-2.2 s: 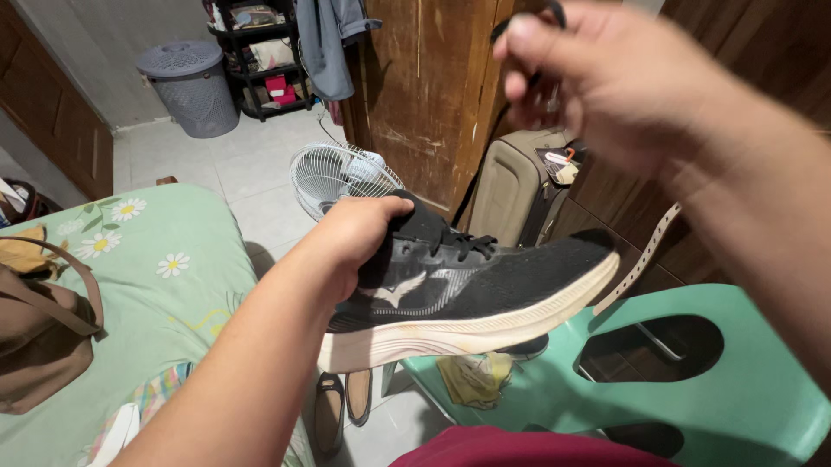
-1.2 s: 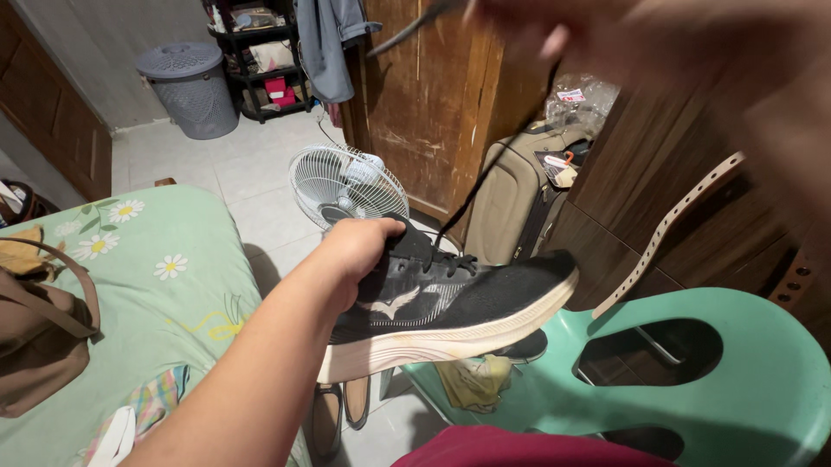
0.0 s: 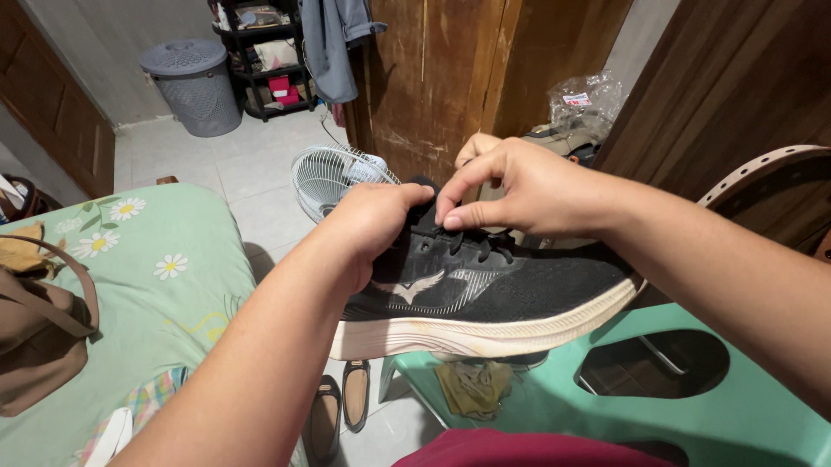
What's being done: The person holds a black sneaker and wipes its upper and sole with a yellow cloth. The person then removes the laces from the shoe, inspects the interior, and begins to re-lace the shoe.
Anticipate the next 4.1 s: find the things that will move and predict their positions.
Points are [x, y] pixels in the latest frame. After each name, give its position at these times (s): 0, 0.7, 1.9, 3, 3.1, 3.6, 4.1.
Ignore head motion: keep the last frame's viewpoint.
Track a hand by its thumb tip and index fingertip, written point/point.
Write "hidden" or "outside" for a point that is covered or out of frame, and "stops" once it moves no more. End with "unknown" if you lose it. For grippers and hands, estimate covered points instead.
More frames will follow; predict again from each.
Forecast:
black sneaker with white sole: [467, 285] [455, 291] [434, 289] [436, 216] [423, 209] [428, 190] [537, 174]
black shoelace: [457, 237] [449, 260] [420, 260] [422, 240] [422, 246] [431, 234] [548, 183]
left hand: [427, 191]/[435, 216] [428, 198]/[433, 217] [410, 197]/[410, 214] [362, 158]/[369, 172] [352, 154]/[360, 168] [355, 133]/[361, 149] [494, 167]/[499, 165]
right hand: [451, 231]/[443, 216] [440, 255]/[436, 243] [432, 258]/[419, 251] [454, 339]/[450, 324] [471, 371]/[469, 359] [558, 389]/[550, 373] [511, 253]/[524, 245]

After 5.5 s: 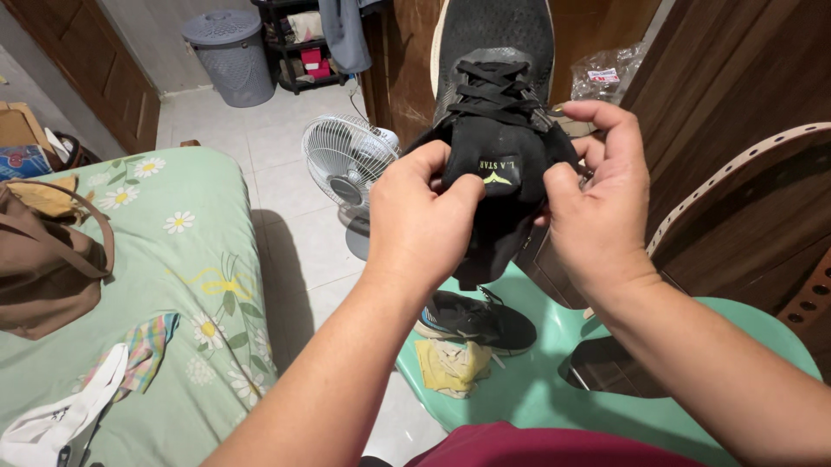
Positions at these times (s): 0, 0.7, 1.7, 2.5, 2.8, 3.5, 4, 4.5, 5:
black sneaker with white sole: [493, 136] [480, 139] [471, 133] [483, 136] [479, 145] [442, 128] [418, 230] [457, 225] [466, 231]
black shoelace: [493, 93] [458, 110] [468, 85] [493, 91] [482, 104] [453, 74] [477, 158] [442, 147] [450, 164]
left hand: [471, 181]/[468, 174] [394, 189]/[433, 160] [449, 173]/[469, 159] [422, 144]/[410, 153] [419, 158]/[415, 171] [406, 128]/[387, 125] [375, 166]/[368, 171] [402, 173]/[419, 179] [417, 152]/[433, 159]
right hand: [551, 169]/[570, 111] [490, 205]/[482, 172] [522, 173]/[531, 169] [547, 160]/[555, 153] [544, 170]/[553, 161] [514, 150]/[528, 139] [515, 70]/[528, 58] outside [448, 172]/[463, 164]

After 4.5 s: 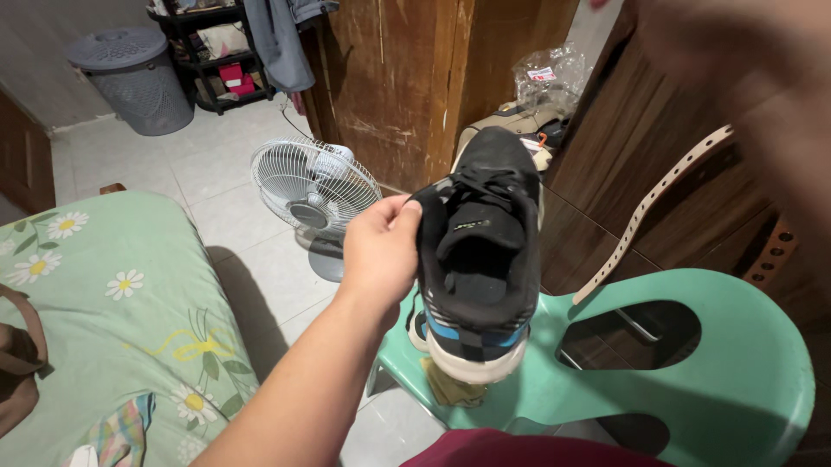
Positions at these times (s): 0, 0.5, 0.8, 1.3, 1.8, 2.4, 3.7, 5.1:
black sneaker with white sole: [480, 249] [496, 257] [503, 266] [503, 271] [510, 272] [510, 282] [466, 290] [504, 307]
black shoelace: [487, 184] [470, 190] [484, 198] [502, 185] [482, 196] [485, 202] [406, 187] [514, 290]
left hand: [415, 204]/[430, 206] [434, 182]/[448, 186] [447, 196]/[459, 200] [440, 196]/[451, 201] [450, 190]/[461, 196] [478, 202]/[473, 198] [293, 138]/[300, 153] [482, 278]/[478, 244]
right hand: [526, 9]/outside [471, 199]/[482, 188] [491, 229]/[491, 216] [505, 162]/[481, 155] [491, 199]/[485, 183] [494, 212]/[492, 192] [500, 228]/[503, 224] [477, 220]/[472, 265]

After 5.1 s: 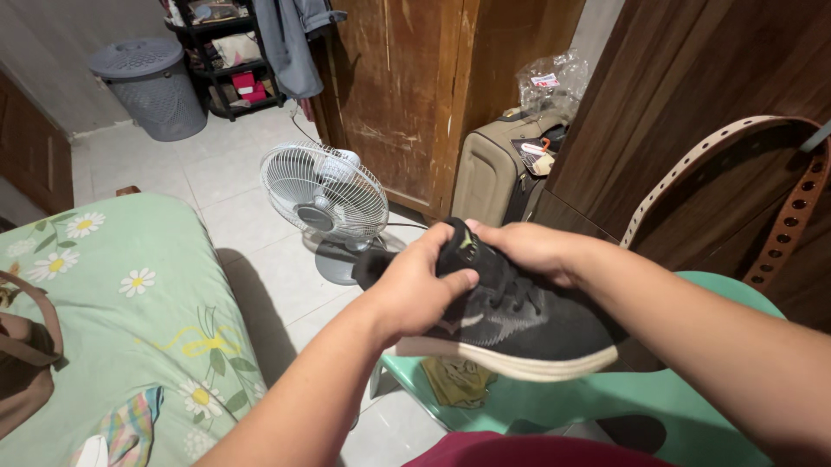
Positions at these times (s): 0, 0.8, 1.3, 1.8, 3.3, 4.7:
black sneaker with white sole: [500, 309] [496, 292] [495, 275] [468, 292] [477, 285] [522, 291]
black shoelace: [509, 292] [495, 227] [506, 180] [512, 179] [493, 241] [524, 236]
left hand: [477, 279]/[474, 247] [443, 256]/[450, 210] [445, 262]/[432, 169] [438, 271]/[438, 207] [460, 265]/[483, 187] [480, 233]/[483, 218]
right hand: [475, 225]/[470, 268] [515, 138]/[509, 136] [554, 32]/[531, 34] [633, 3]/[609, 32] [493, 235]/[476, 224] [502, 207]/[488, 211]

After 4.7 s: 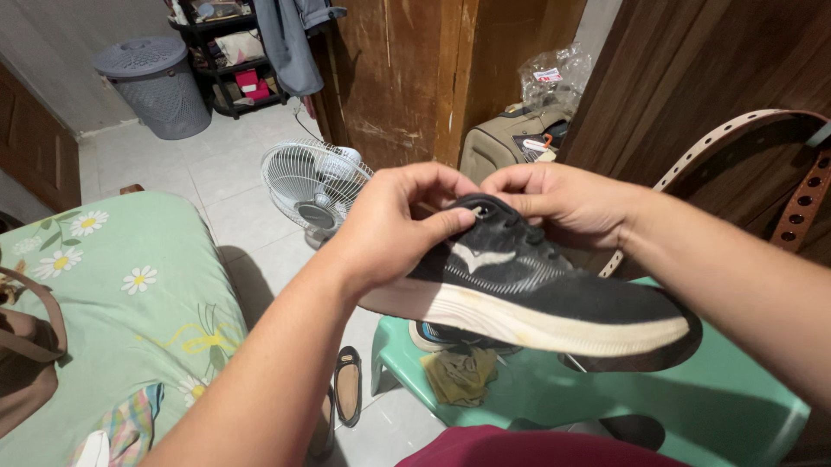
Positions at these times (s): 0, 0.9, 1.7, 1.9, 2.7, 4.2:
black sneaker with white sole: [513, 283] [514, 292] [500, 297] [481, 297] [383, 268] [379, 289]
black shoelace: [517, 227] [530, 247] [469, 242] [442, 249] [366, 267] [387, 287]
left hand: [470, 224]/[473, 208] [489, 229]/[496, 215] [453, 245]/[451, 226] [437, 251]/[429, 229] [332, 258]/[314, 260] [353, 289]/[365, 304]
right hand: [494, 197]/[480, 202] [517, 225]/[494, 229] [473, 254]/[462, 233] [459, 254]/[451, 244] [478, 318]/[458, 295] [480, 324]/[478, 324]

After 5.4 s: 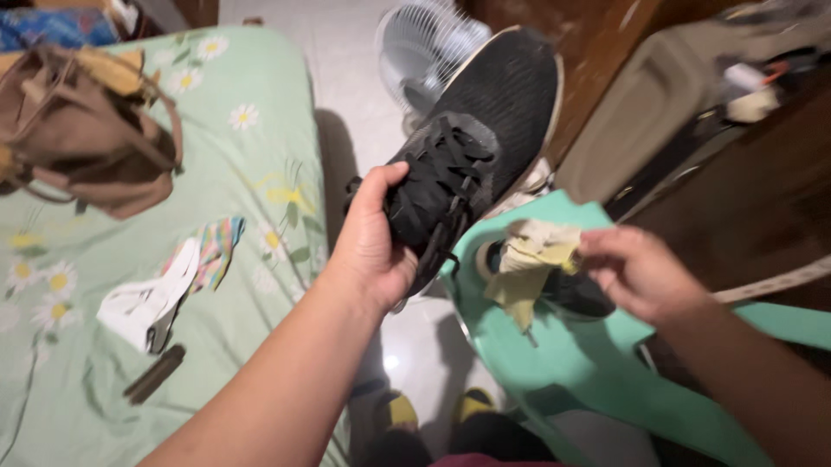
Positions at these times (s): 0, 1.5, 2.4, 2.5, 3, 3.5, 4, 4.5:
black sneaker with white sole: [454, 162] [563, 171] [597, 143] [576, 141] [587, 135] [567, 93] [558, 78] [598, 127]
black shoelace: [444, 169] [603, 201] [615, 141] [597, 184] [633, 125] [663, 100] [677, 79] [634, 113]
yellow cloth: [530, 266] [637, 79] [666, 42] [616, 56] [718, 36] [808, 80] outside outside
left hand: [400, 169]/[436, 174] [517, 59]/[611, 59] [576, 34]/[680, 62] [550, 25]/[658, 45] [557, 20]/[684, 40] [656, 51]/[657, 104] [676, 25]/[645, 117] [524, 12]/[670, 17]
right hand: [592, 243]/[587, 236] [607, 84]/[610, 38] [648, 74]/[637, 36] [629, 98]/[619, 59] [694, 75]/[638, 21] outside outside [728, 18]/outside

